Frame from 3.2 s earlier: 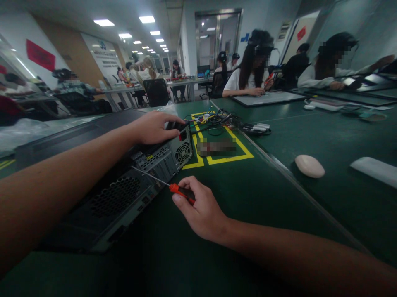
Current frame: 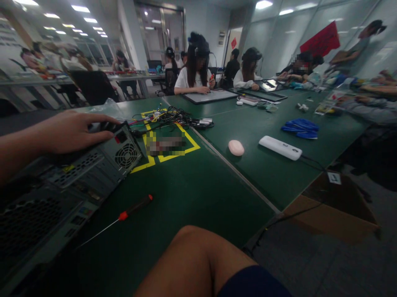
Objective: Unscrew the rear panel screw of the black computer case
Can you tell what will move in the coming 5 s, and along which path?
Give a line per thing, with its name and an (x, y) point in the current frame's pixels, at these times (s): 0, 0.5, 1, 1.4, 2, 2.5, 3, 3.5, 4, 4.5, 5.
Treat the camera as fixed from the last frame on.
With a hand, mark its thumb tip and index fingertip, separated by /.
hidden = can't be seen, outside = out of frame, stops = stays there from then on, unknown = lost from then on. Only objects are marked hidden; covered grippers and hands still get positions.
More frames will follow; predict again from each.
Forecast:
red and black screwdriver: (122, 217) (122, 217) (122, 217) (124, 213) (120, 185) (119, 185) (107, 201) stops

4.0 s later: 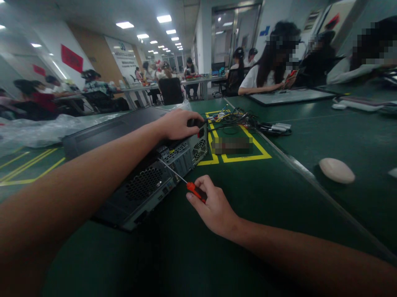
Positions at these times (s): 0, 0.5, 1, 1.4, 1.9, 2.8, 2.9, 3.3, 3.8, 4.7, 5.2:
right hand: (188, 194)/(192, 191) (188, 192)/(189, 197) (188, 197)/(195, 193) (187, 196)/(188, 204) (183, 199)/(192, 197) (186, 201)/(188, 194) (184, 204)/(190, 193) (188, 197)/(193, 195) (187, 199)/(192, 192) (188, 198)/(194, 191) (189, 194)/(188, 194)

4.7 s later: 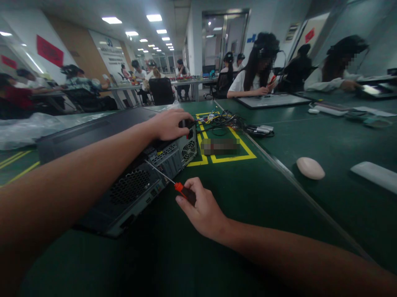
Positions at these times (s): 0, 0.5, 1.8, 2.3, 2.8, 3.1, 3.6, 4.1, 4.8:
right hand: (177, 199)/(183, 192) (178, 195)/(177, 195) (179, 197)/(178, 199) (173, 205)/(178, 196) (176, 201)/(179, 202) (177, 198)/(177, 203) (175, 201)/(177, 195) (175, 198)/(177, 199) (178, 195)/(177, 202)

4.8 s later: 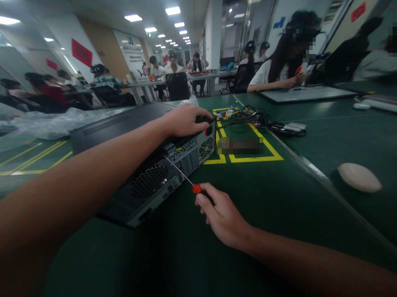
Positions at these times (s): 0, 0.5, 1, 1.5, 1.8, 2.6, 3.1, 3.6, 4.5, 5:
right hand: (195, 195)/(194, 202) (192, 201)/(194, 194) (193, 197)/(192, 196) (195, 193)/(195, 207) (191, 198)/(191, 194) (192, 196)/(190, 199) (191, 197)/(190, 197) (192, 198)/(191, 197) (193, 200)/(197, 193) (196, 194)/(194, 194)

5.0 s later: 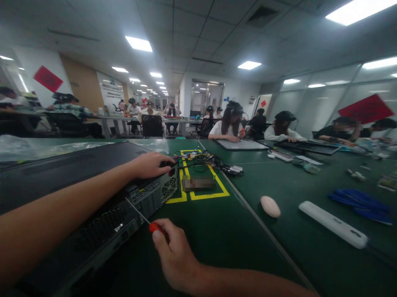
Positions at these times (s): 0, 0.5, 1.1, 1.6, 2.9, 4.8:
right hand: (152, 234)/(150, 234) (153, 236)/(153, 236) (150, 242)/(155, 235) (144, 244)/(149, 239) (151, 243)/(156, 234) (154, 233)/(149, 239)

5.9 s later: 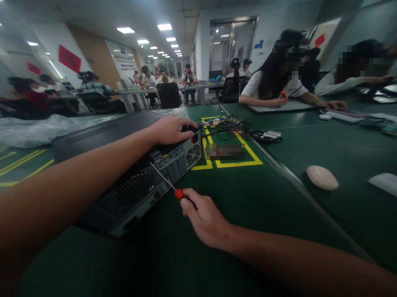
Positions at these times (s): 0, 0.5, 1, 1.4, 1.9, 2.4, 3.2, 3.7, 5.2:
right hand: (182, 199)/(178, 207) (180, 203)/(182, 200) (179, 201)/(179, 202) (181, 199)/(179, 203) (180, 201)/(184, 197) (180, 201)/(183, 199) (185, 191)/(185, 207) (181, 201)/(183, 196) (180, 201)/(181, 195)

